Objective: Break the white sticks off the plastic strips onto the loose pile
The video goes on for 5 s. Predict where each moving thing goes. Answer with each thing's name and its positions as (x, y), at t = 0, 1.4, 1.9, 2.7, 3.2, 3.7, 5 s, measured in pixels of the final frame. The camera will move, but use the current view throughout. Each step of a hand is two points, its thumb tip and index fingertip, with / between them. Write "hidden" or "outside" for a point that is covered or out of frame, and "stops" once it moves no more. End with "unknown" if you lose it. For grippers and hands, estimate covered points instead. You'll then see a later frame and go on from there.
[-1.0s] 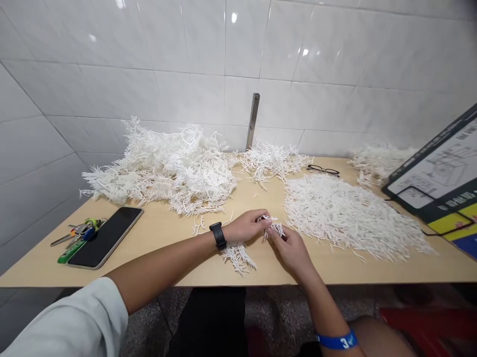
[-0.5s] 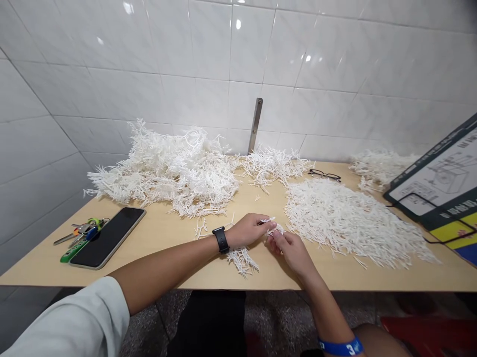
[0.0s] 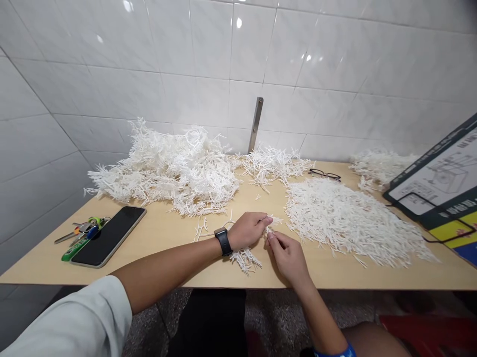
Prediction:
small white plastic strip with sticks: (270, 226) (270, 219) (272, 225) (266, 214) (267, 213) (258, 204) hidden
left hand: (272, 217)/(262, 231) (271, 211)/(263, 227) (275, 219)/(266, 233) (264, 204)/(259, 220) (270, 212)/(267, 224) (259, 200)/(256, 214) (256, 226)/(242, 223)
right hand: (268, 234)/(270, 251) (284, 241)/(280, 254) (269, 226)/(271, 244) (276, 240)/(273, 256) (304, 221)/(304, 204) (276, 242)/(274, 258) (270, 234)/(264, 234)

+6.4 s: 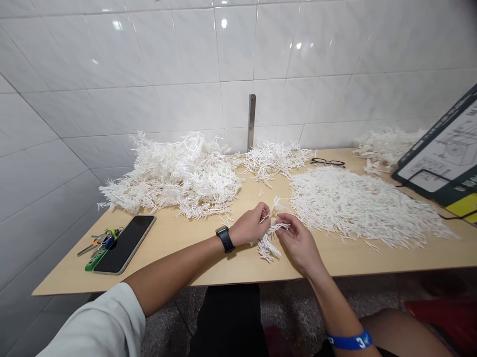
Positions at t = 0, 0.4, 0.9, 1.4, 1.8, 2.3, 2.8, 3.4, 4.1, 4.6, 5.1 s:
tangled bunch of white plastic strips: (268, 239) (265, 243) (260, 245) (264, 240) (263, 238) (262, 241) (254, 240) (257, 232) stops
left hand: (271, 220)/(270, 218) (277, 230)/(275, 224) (280, 227)/(270, 234) (277, 215)/(268, 227) (281, 223)/(273, 223) (281, 236)/(273, 230) (280, 224)/(269, 233) (274, 212)/(267, 222) (273, 210)/(265, 218) (273, 208)/(266, 215) (275, 211)/(269, 214)
right hand: (277, 228)/(278, 217) (275, 226)/(277, 224) (280, 229)/(278, 235) (331, 214)/(319, 199) (281, 228)/(277, 234) (271, 225)/(275, 235) (274, 231)/(279, 243) (323, 220)/(315, 209) (267, 221)/(269, 237) (295, 232)/(290, 238) (287, 220)/(283, 221)

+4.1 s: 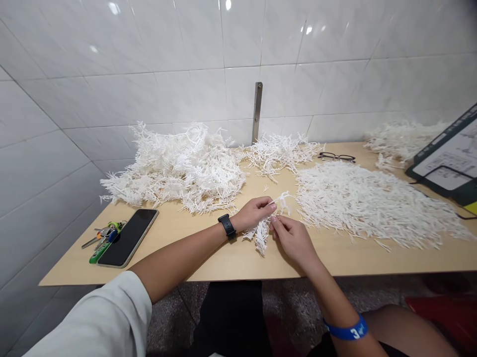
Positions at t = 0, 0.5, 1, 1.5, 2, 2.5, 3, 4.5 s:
tangled bunch of white plastic strips: (264, 229) (263, 227) (264, 229) (264, 223) (282, 252) (273, 230) (270, 229) (269, 226)
left hand: (280, 206)/(270, 214) (279, 204)/(272, 210) (282, 207)/(275, 210) (278, 199)/(275, 205) (300, 233)/(299, 216) (275, 215)/(279, 219) (273, 212)/(276, 212) (282, 209)/(271, 215)
right hand: (273, 217)/(274, 234) (302, 229)/(296, 235) (294, 217)/(289, 217) (282, 215)/(285, 220) (284, 214)/(293, 219) (281, 218)/(282, 219) (275, 221)/(282, 235) (295, 214)/(292, 217)

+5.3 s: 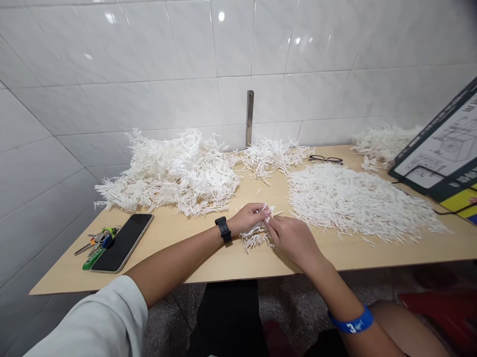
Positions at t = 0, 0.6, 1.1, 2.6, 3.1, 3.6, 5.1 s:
tangled bunch of white plastic strips: (258, 233) (257, 234) (260, 234) (263, 224) (259, 237) (259, 239) (249, 244)
left hand: (274, 212)/(266, 221) (276, 213)/(265, 223) (277, 213)/(267, 223) (271, 208)/(259, 216) (273, 220)/(263, 225) (273, 224)/(264, 228) (271, 229)/(263, 233)
right hand: (269, 223)/(271, 232) (270, 228)/(272, 239) (271, 223)/(271, 225) (326, 208)/(312, 193) (265, 218)/(261, 210) (267, 221)/(268, 222) (323, 223)/(328, 229)

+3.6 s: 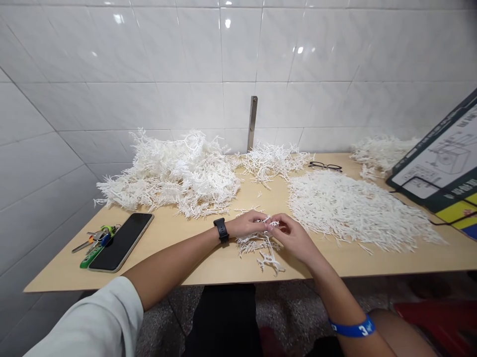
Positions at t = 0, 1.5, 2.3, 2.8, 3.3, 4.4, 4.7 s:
tangled bunch of white plastic strips: (261, 243) (251, 248) (256, 254) (256, 254) (256, 254) (258, 247) (259, 235)
left hand: (273, 228)/(264, 232) (272, 233)/(263, 237) (267, 224)/(278, 223) (268, 250)/(276, 248) (267, 252)/(276, 250) (272, 241)/(273, 238) (274, 225)/(271, 221)
right hand: (267, 225)/(268, 226) (323, 228)/(327, 235) (283, 228)/(278, 220) (300, 243)/(294, 229) (307, 244)/(300, 237) (278, 243)/(277, 228) (282, 234)/(282, 243)

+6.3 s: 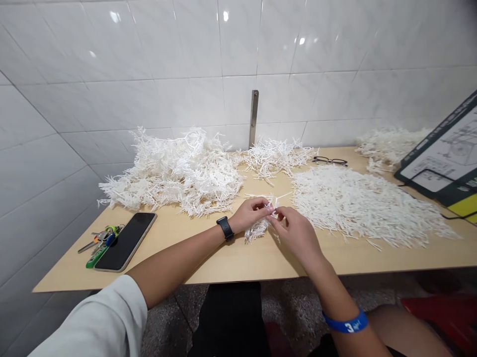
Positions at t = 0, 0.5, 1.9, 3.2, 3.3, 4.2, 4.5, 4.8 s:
tangled bunch of white plastic strips: (262, 221) (255, 213) (270, 216) (263, 206) (264, 205) (278, 222) (274, 219) (276, 215)
left hand: (275, 210)/(269, 213) (266, 199)/(256, 205) (272, 205)/(274, 201) (245, 185)/(242, 188) (246, 184)/(243, 186) (275, 214)/(285, 210) (281, 216)/(280, 196) (275, 206)/(279, 208)
right hand: (270, 217)/(272, 218) (283, 232)/(293, 250) (276, 213)/(271, 213) (295, 208)/(298, 213) (299, 208)/(299, 209) (275, 212)/(280, 216) (271, 216)/(271, 214) (267, 219)/(268, 210)

